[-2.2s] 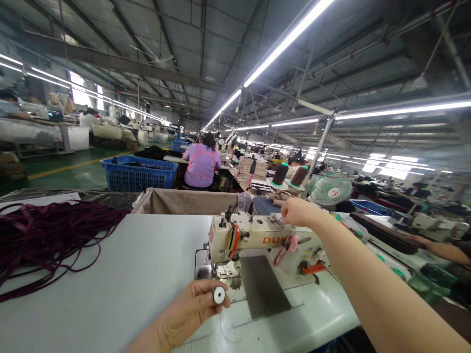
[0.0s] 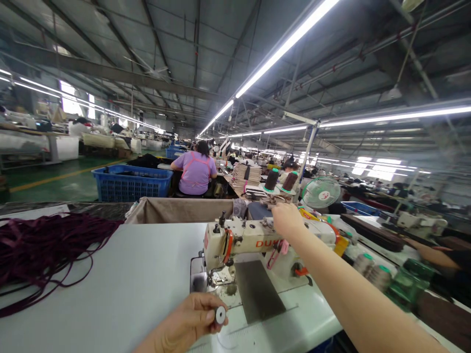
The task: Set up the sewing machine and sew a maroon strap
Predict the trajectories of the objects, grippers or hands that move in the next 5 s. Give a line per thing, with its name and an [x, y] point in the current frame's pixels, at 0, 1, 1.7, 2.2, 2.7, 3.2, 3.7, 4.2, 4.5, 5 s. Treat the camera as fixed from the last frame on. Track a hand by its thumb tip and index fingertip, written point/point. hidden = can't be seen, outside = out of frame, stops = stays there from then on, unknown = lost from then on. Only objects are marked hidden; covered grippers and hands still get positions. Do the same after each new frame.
small round metal bobbin: [220, 315] [221, 328] hidden hidden hidden hidden [214, 344] [202, 283] [202, 282] [182, 310]
pink thread snips: [273, 258] [273, 258] [273, 258] [273, 260] [288, 252] [274, 230] [266, 263] [224, 336] [217, 344] outside
left hand: [217, 316]/[225, 309] [218, 325]/[228, 324] outside unknown
right hand: [276, 217]/[274, 217] [275, 216]/[273, 217] [281, 225]/[275, 221] [273, 253]/[270, 259] [290, 253]/[287, 257] [278, 235]/[281, 239] [268, 259]/[271, 268] [228, 335]/outside [222, 341]/outside outside

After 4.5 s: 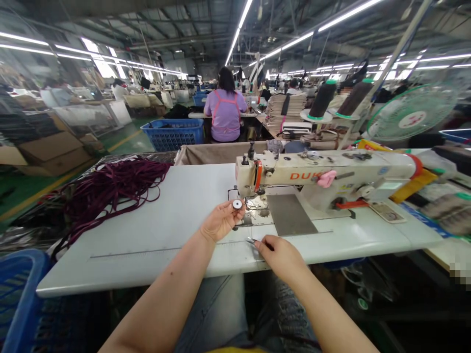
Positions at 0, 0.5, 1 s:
small round metal bobbin: [237, 204] [222, 219] [219, 215]
pink thread snips: [253, 242] [268, 250] [249, 251]
left hand: [235, 206]/[241, 201] [220, 222]/[227, 214] [219, 218]/[222, 212]
right hand: [257, 242]/[264, 252] [268, 250]/[276, 262] [249, 248]/[256, 260]

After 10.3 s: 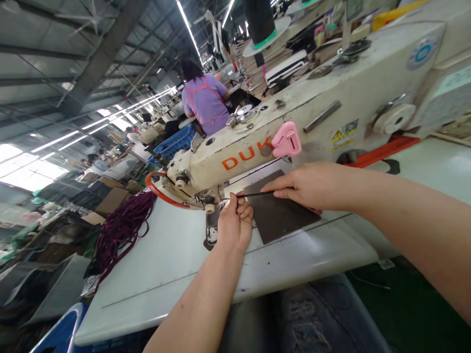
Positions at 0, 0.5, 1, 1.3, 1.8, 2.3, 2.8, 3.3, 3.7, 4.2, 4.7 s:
black-handled screwdriver: [269, 192] [267, 190] [265, 189] [265, 189] [265, 190] [264, 191] [262, 193] [259, 193] [259, 194] [262, 189] [263, 189]

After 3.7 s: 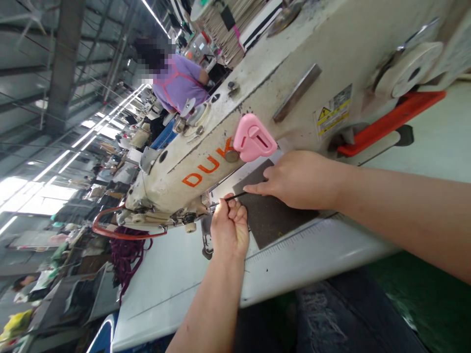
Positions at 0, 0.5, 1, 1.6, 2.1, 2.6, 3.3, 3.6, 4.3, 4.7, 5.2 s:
black-handled screwdriver: [249, 192] [251, 186] [252, 186] [250, 187] [250, 188] [248, 190] [257, 171] [289, 168] stops
left hand: [223, 197]/[229, 195] [222, 198]/[228, 194] [222, 197]/[229, 193] [222, 197]/[229, 194] [223, 196]/[230, 193] [221, 196]/[229, 194] [228, 213]/[238, 217] [191, 269]/[215, 273] [204, 207]/[212, 201] [209, 206]/[219, 201] [208, 209]/[219, 201]
right hand: [266, 190]/[249, 189] [262, 184]/[265, 186] [257, 186]/[262, 182] [255, 183]/[260, 185] [253, 185]/[261, 188] [247, 185]/[253, 192] [259, 174]/[263, 177] [226, 196]/[227, 201] [210, 206]/[217, 211] [206, 205]/[216, 211] [211, 200]/[220, 200]

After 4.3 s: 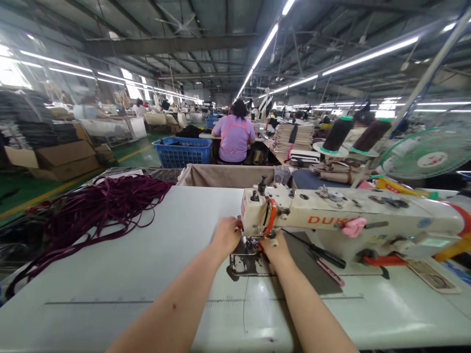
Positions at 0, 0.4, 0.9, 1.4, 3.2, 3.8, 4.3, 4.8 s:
right hand: [258, 236]/[260, 244] [259, 234]/[260, 243] [259, 232]/[258, 236] [257, 232]/[259, 235] [256, 233]/[260, 238] [258, 233]/[262, 239] [257, 233]/[259, 238] [258, 233]/[258, 236]

